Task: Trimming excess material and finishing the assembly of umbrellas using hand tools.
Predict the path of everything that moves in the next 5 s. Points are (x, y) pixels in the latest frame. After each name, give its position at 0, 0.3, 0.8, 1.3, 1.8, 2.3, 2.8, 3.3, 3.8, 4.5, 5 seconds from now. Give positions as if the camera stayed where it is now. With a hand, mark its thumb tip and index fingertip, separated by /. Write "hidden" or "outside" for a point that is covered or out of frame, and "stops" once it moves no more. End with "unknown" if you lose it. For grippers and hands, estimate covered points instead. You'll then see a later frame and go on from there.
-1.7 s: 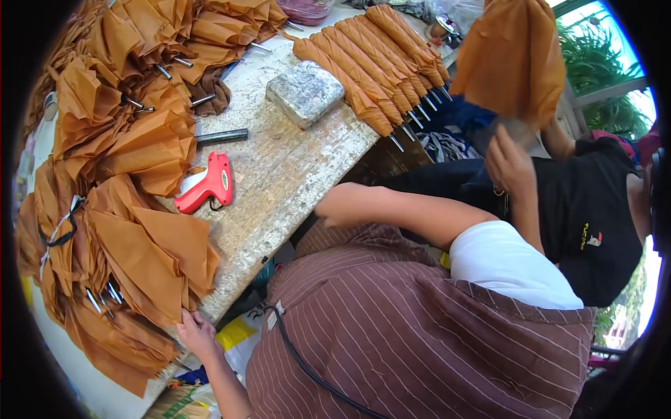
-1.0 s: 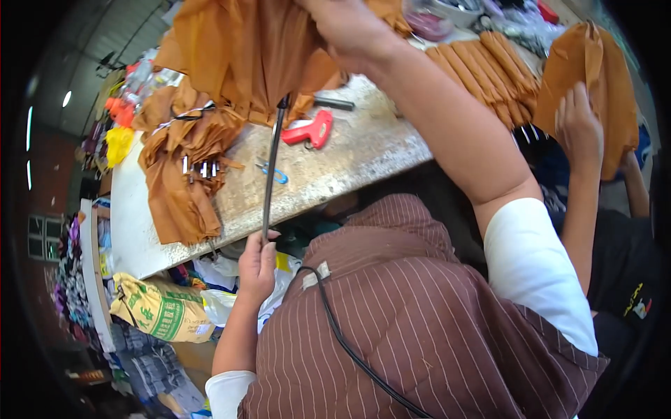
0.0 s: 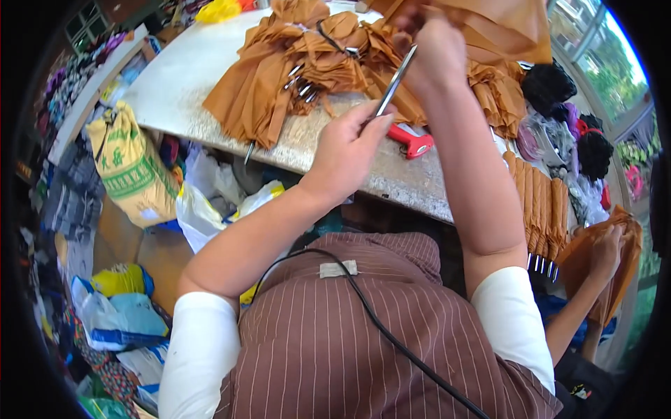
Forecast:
orange umbrella with metal shaft: (472, 23) (363, 191) (394, 94) (231, 234) (345, 105) (317, 122) (318, 125) (314, 130) (313, 133) (305, 129) (307, 131)
blue thread snips: (359, 140) (359, 140) (359, 140) (359, 140) (396, 168) (431, 196) (399, 228) (376, 212) (350, 201) (360, 177) (368, 184)
left hand: (389, 118)/(395, 112) (391, 89)/(420, 92) (302, 201)/(321, 180) (230, 129)/(259, 98) (306, 246)/(320, 234) (308, 184)/(327, 184) (344, 164)/(349, 166) (338, 172)/(339, 180) (331, 179)/(331, 188) (322, 186)/(325, 187) (314, 198)/(316, 191)
right hand: outside/(402, 4) outside unknown

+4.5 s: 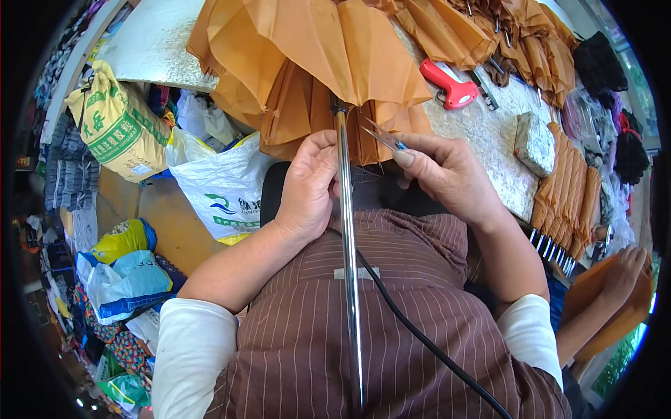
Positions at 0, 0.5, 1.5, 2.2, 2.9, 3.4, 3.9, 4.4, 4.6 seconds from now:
orange umbrella with metal shaft: (309, 63) (311, 66) (304, 68) (305, 72) (296, 77) (291, 81) (312, 74) (317, 79) (316, 81)
blue thread snips: (390, 140) (400, 152) hidden (355, 128) (311, 127) (306, 130) (432, 190) (388, 201) (363, 178)
left hand: (333, 146)/(338, 146) (320, 166)/(324, 153) (277, 125)/(287, 119) (299, 135)/(307, 133) (312, 139)/(315, 140) (326, 159)/(327, 160) (283, 140)/(274, 132) (268, 146)/(266, 143) (289, 153)/(287, 152)
right hand: (400, 158)/(390, 147) (402, 167)/(392, 162) unknown

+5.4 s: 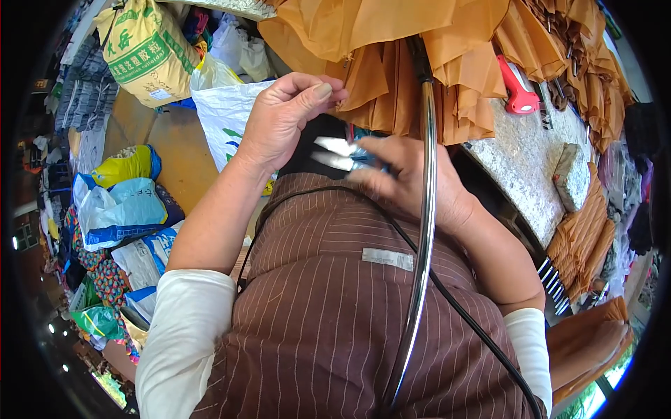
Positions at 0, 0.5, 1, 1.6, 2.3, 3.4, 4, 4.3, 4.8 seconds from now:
orange umbrella with metal shaft: (393, 40) (397, 42) (397, 44) (398, 45) (401, 52) (391, 59) stops
blue thread snips: (351, 155) (347, 156) (364, 116) (406, 144) (416, 180) (391, 135) (414, 172) (410, 143) (386, 129)
left hand: (323, 90)/(326, 89) (304, 80)/(312, 78) (297, 77)/(310, 76) (343, 132)/(348, 120) (350, 133)/(354, 122) (344, 126)/(351, 118) (349, 129)/(356, 111) (351, 127)/(356, 117) (349, 126)/(355, 118)
right hand: (362, 169)/(371, 153) (357, 166)/(369, 146) (365, 136)/(378, 122) (414, 163)/(425, 139) (425, 201)/(439, 190) (394, 147)/(423, 154) (423, 192)/(439, 177) (424, 165)/(440, 155) (402, 142)/(426, 144)

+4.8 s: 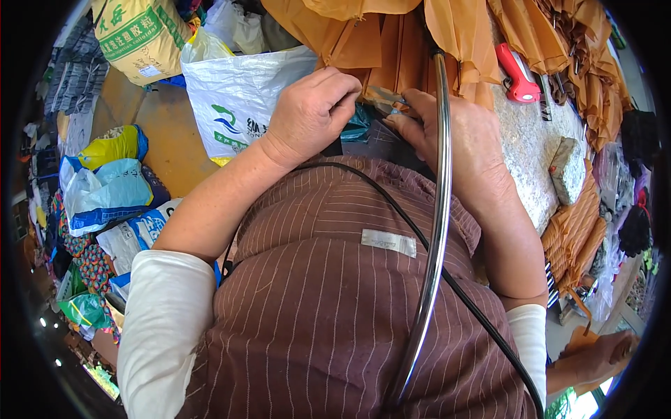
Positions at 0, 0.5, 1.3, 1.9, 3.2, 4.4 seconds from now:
orange umbrella with metal shaft: (396, 31) (394, 34) (394, 32) (393, 31) (402, 35) (412, 21)
blue thread snips: (388, 103) (370, 128) (378, 167) (414, 163) (430, 165) (447, 131)
left hand: (348, 97)/(356, 89) (348, 99)/(359, 91) (364, 100)/(368, 81) (364, 105)/(361, 102) (386, 101)/(397, 90) (423, 101)/(423, 103)
right hand: (405, 116)/(429, 121) (389, 143)/(405, 132) (392, 170)/(405, 157) (426, 184)/(433, 157) (433, 184)/(437, 169) (454, 150)/(456, 145)

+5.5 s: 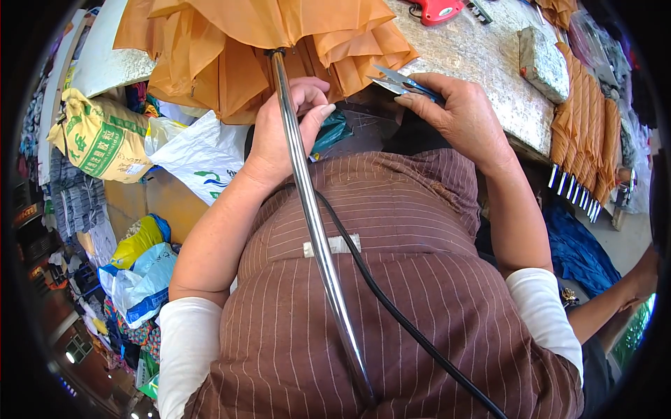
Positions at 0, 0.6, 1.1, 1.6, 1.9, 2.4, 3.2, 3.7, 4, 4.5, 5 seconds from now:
orange umbrella with metal shaft: (267, 29) (265, 32) (268, 37) (267, 37) (269, 38) (268, 38) (264, 42) (253, 11) outside (243, 0) outside
blue thread snips: (407, 86) (351, 107) (371, 157) (404, 122) (414, 115) (417, 108) (392, 107) (447, 60) (452, 51) (411, 91) (440, 90)
left hand: (325, 110)/(319, 106) (317, 94)/(320, 89) (336, 88)/(337, 93) (333, 90)/(332, 84) (339, 96)/(340, 90) (335, 96)/(332, 88) (308, 113)/(311, 104) (251, 87)/(291, 60) (149, 84)/(217, 11) (285, 92)/(316, 65) (357, 21)/(373, 23)
right hand: (410, 101)/(415, 90) (359, 128)/(374, 114) (377, 171)/(383, 154) (410, 146)/(413, 127) (419, 134)/(423, 114) (420, 129)/(426, 109) (403, 115)/(415, 106) (454, 71)/(460, 75) (458, 65)/(458, 68) (418, 98)/(405, 101) (443, 89)/(423, 93)

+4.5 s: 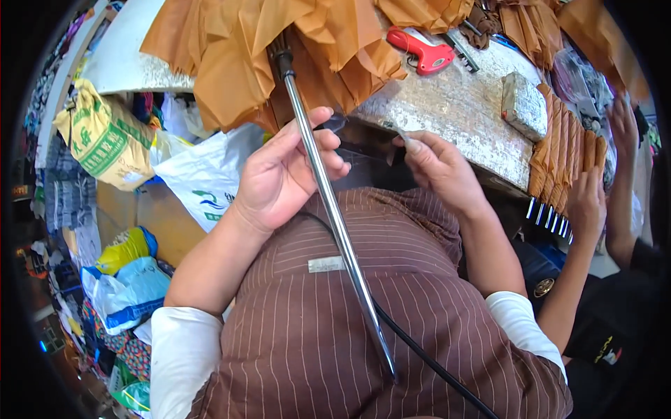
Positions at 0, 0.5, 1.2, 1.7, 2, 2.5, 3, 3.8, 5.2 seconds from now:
orange umbrella with metal shaft: (275, 42) (273, 37) (275, 39) (276, 38) (297, 18) outside hidden outside hidden
blue thread snips: (404, 136) (428, 136) (377, 125) (399, 137) (440, 113) (461, 117) (461, 117) (461, 117) hidden
orange umbrella with metal shaft: hidden hidden hidden hidden (167, 21) (167, 21) (167, 21) (205, 19) outside
left hand: (302, 129)/(328, 109) (364, 74)/(377, 76) (348, 101)/(354, 103) (312, 121)/(337, 128) (284, 110)/(325, 96) (192, 74)/(237, 66) (282, 109)/(277, 80) (212, 85)/(203, 85) (290, 94)/(306, 87)
right hand: (409, 142)/(398, 145) (431, 134)/(414, 138) (385, 138)/(377, 139) (401, 143)/(395, 147) (431, 122)/(437, 116) (450, 56)/(477, 31) unknown

